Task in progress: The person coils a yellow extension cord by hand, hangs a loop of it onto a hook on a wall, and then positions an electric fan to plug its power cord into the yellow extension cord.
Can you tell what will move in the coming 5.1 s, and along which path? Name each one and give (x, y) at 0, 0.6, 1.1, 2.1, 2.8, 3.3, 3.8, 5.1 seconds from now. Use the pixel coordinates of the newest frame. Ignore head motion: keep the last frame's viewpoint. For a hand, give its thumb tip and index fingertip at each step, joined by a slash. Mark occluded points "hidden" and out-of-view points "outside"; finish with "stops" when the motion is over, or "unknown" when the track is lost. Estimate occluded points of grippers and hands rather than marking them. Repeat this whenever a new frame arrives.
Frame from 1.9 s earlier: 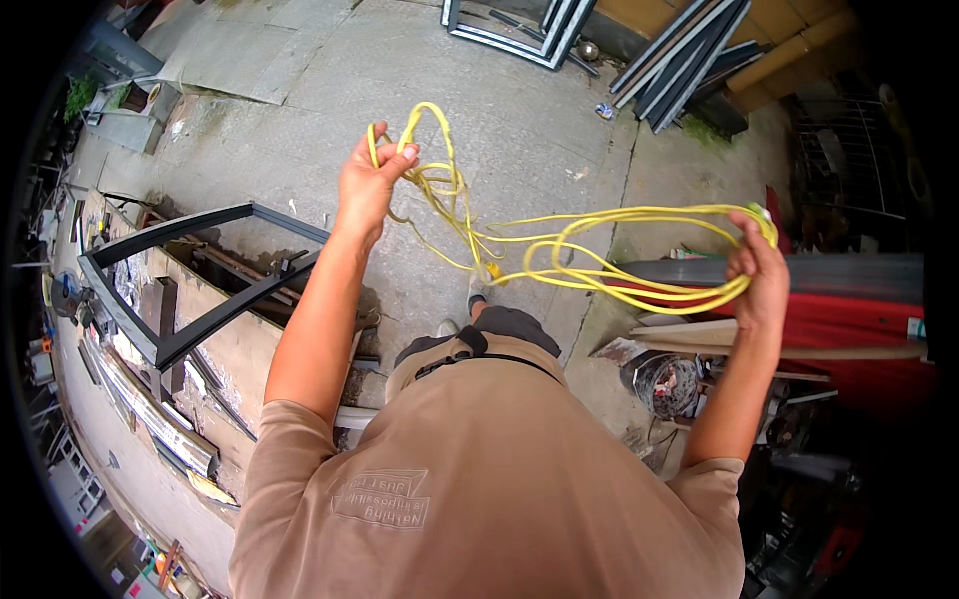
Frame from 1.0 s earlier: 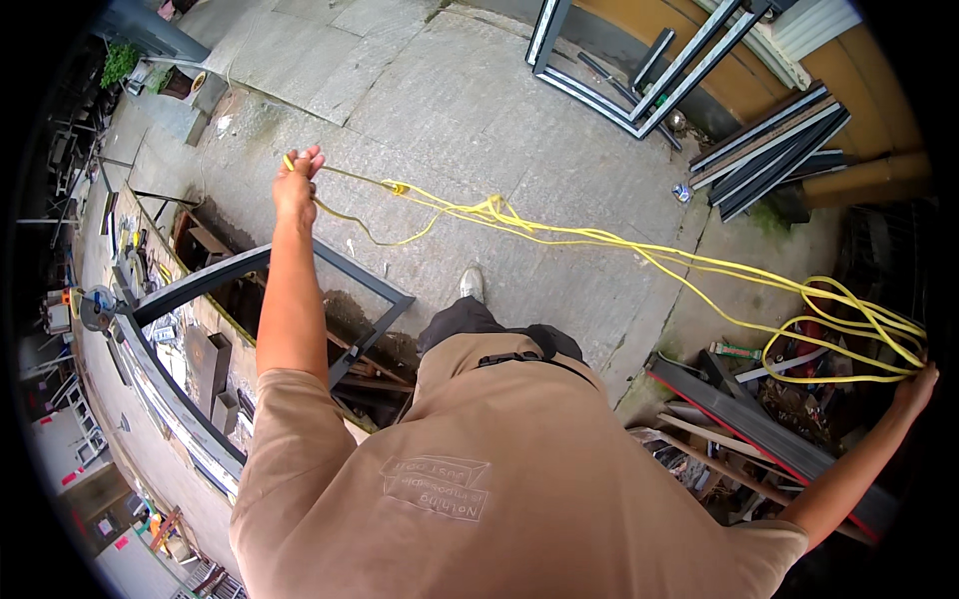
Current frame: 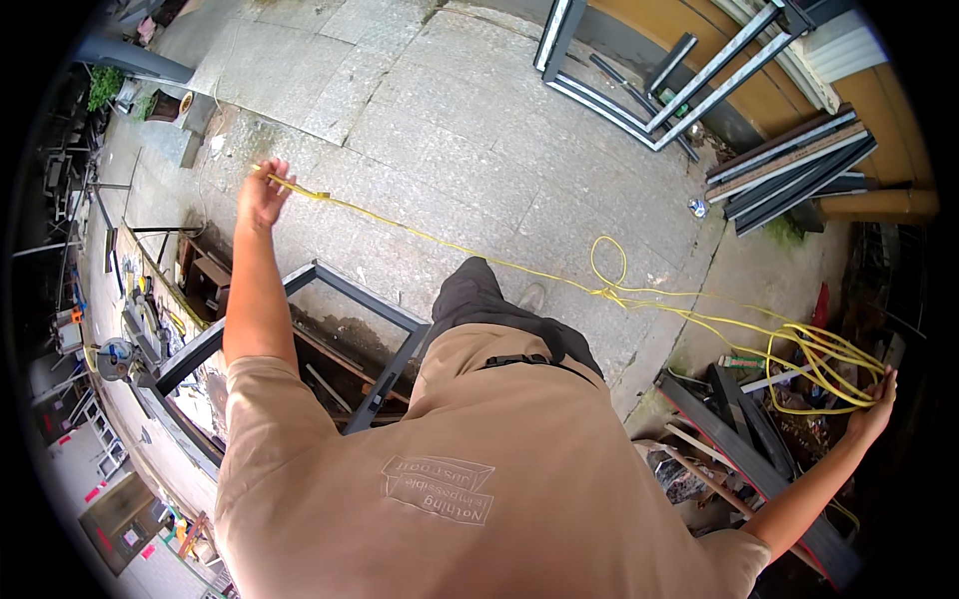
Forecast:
yellow extension cord: (629, 299) (696, 249) (727, 446) (615, 489) (669, 530) (640, 565) (686, 545) (661, 543)
left hand: (266, 164)/(271, 163) (439, 55)/(443, 62) (595, 200)/(594, 200) (583, 441)/(563, 435) (645, 566)/(628, 566) (680, 544)/(667, 545) (769, 556)/(757, 553) outside/(733, 598)
right hand: (895, 376)/(890, 366) (863, 469)/(860, 461) unknown

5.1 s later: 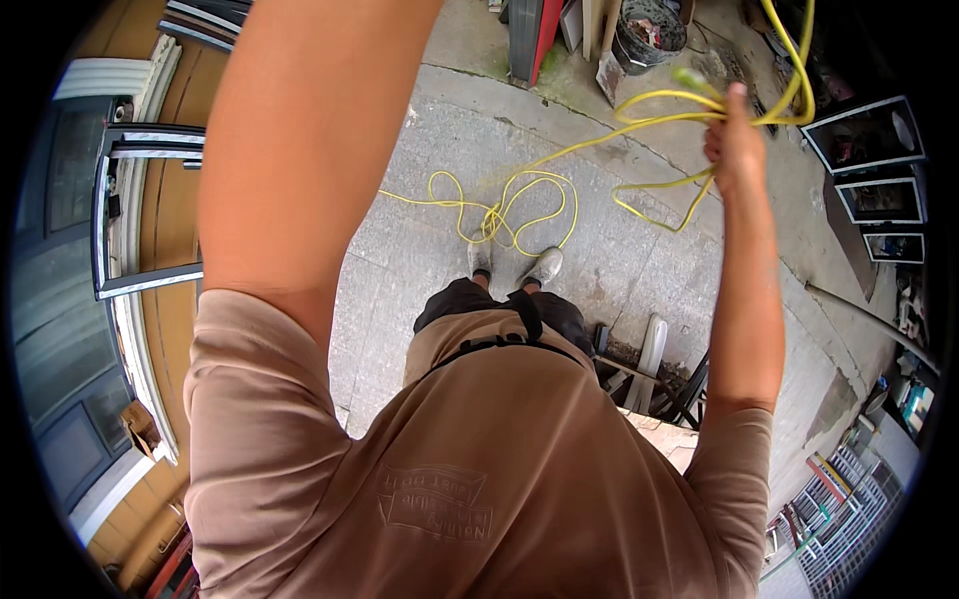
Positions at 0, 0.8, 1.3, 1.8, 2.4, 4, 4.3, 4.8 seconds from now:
yellow extension cord: (599, 142) (693, 290) (711, 332) (749, 184) (724, 109) (770, 97) (817, 124) (779, 98)
left hand: outside (707, 222)/(700, 239) (675, 322)/(668, 319) (575, 77)/(575, 90) (803, 127)/(800, 130) (681, 186)/(672, 189) (680, 141)/(670, 157) (639, 167)/(642, 166)

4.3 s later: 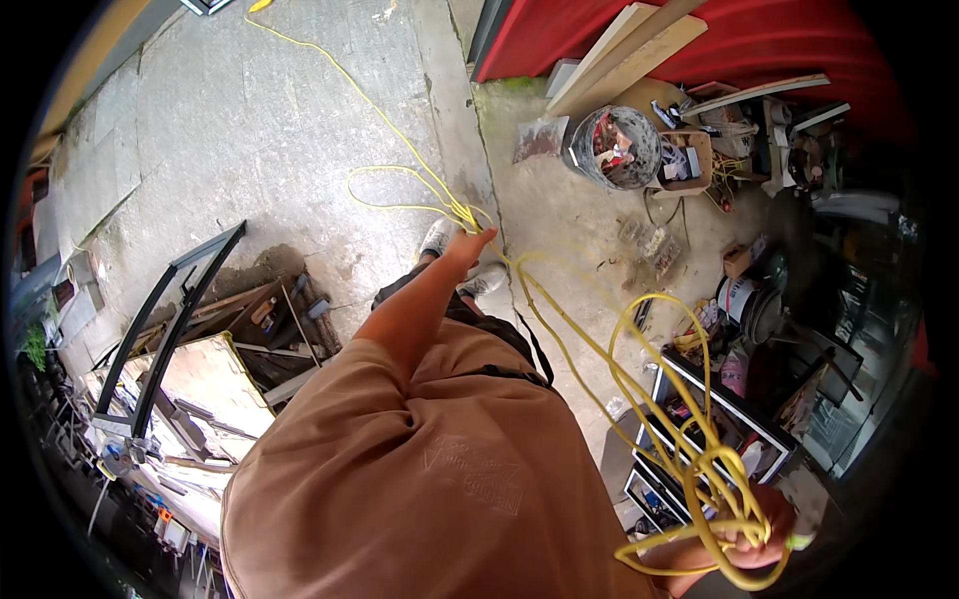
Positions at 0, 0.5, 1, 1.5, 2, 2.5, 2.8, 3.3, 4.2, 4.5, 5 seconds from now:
yellow extension cord: (614, 367) (597, 297) (591, 350) (586, 330) (593, 323) (585, 321) (567, 312) (516, 271) (435, 251) (452, 248) (460, 252)
left hand: (491, 230)/(475, 233) (428, 210)/(436, 212) (412, 233)/(426, 220) (399, 221)/(397, 207) (383, 227)/(392, 209) (383, 240)/(387, 224) (387, 247)/(390, 232) (388, 220)/(399, 195) (398, 225)/(407, 219) (434, 271)/(453, 254) (428, 292)/(442, 291)
right hand: (799, 523)/(793, 499) (824, 509)/(837, 482) (808, 538)/(810, 527) (792, 496)/(804, 465) (782, 472)/(789, 439) (754, 453)/(746, 426) (710, 419)/(703, 394) (585, 354)/(592, 332) (444, 293)/(440, 269) (426, 260)/(425, 248) (446, 228)/(435, 237)

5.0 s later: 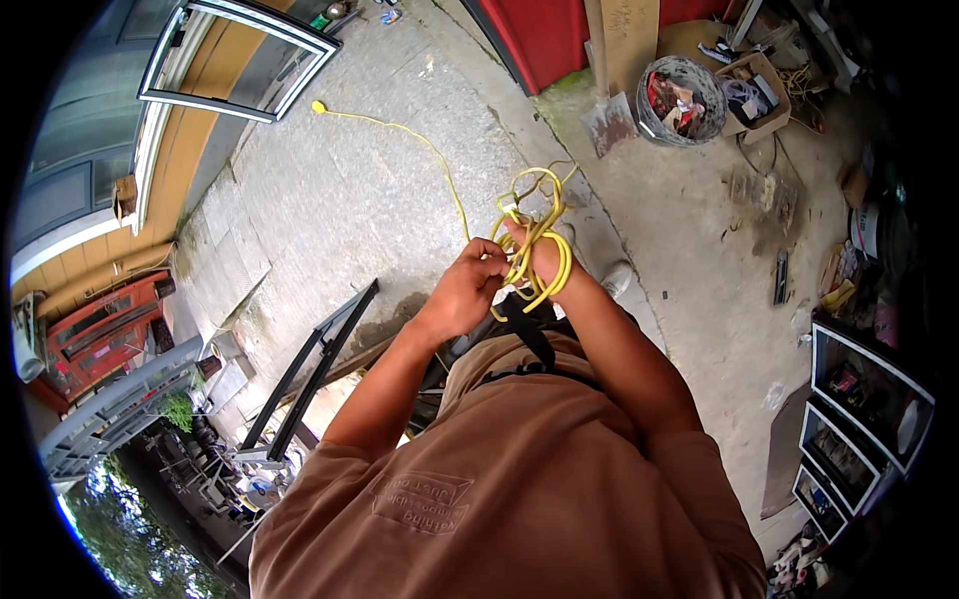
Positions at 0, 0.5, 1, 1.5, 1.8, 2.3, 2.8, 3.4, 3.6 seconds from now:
yellow extension cord: (527, 240) (519, 233) (499, 233) (499, 237) (498, 239) (504, 226) (440, 239) (363, 235) (317, 242)
left hand: (501, 282)/(514, 278) (497, 269)/(499, 246) (495, 269)/(494, 262) (505, 255)/(506, 255) (495, 256)/(498, 260) (473, 240)/(475, 243) (333, 284)/(349, 279) (233, 316)/(238, 265) (200, 290)/(209, 243)
right hand: (512, 223)/(506, 234) (505, 233)/(497, 222) (504, 263)/(500, 221) (507, 289)/(495, 263) (496, 294)/(490, 283) (534, 253)/(542, 252) (566, 196)/(575, 200) (480, 250)/(482, 190) (433, 235)/(445, 151)

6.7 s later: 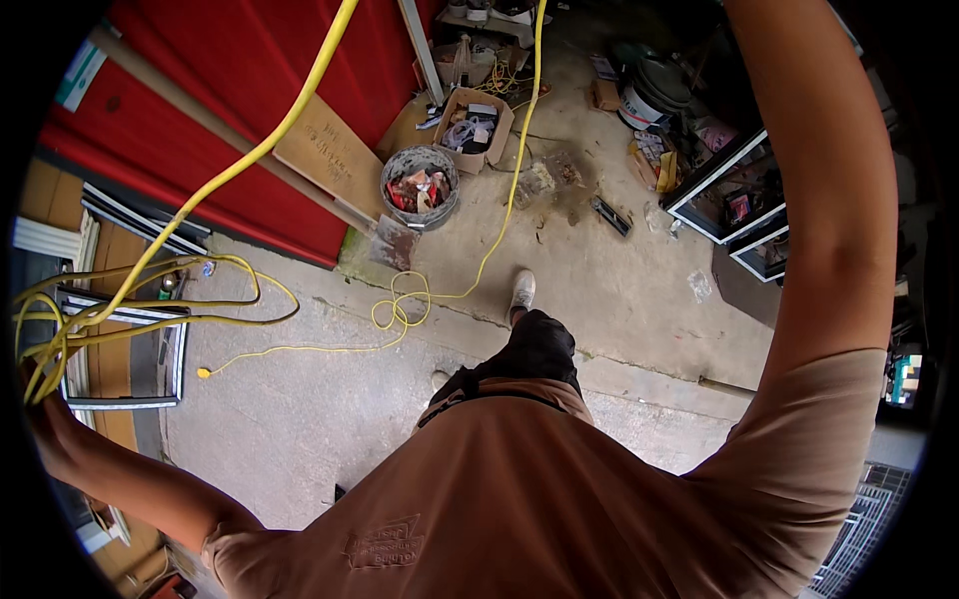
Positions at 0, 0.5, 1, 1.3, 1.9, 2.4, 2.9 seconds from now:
yellow extension cord: hidden (242, 84) outside outside outside outside outside

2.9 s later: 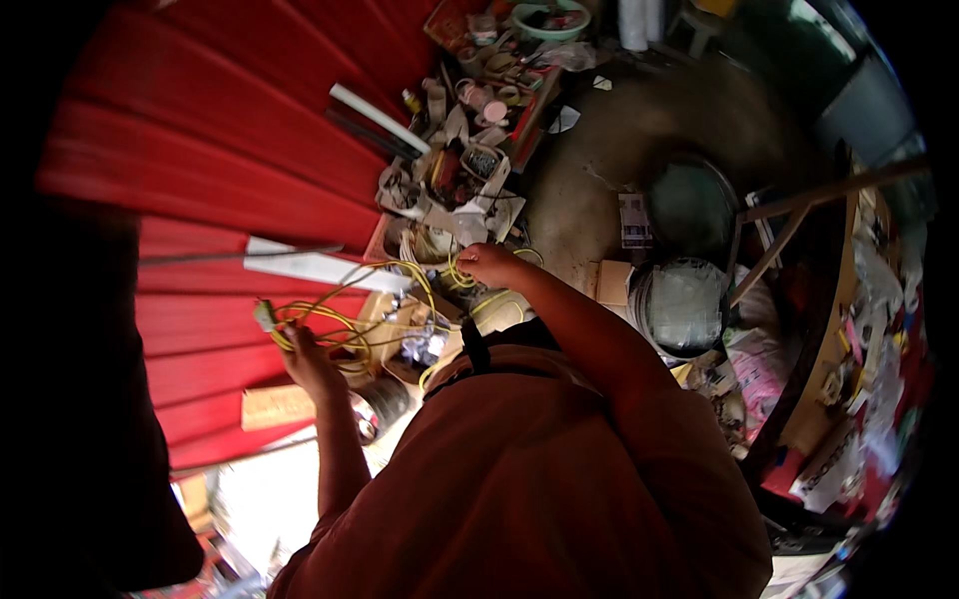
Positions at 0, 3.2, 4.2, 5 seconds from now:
yellow extension cord: (367, 292) outside hidden hidden
left hand: (289, 330)/(299, 325) outside outside unknown

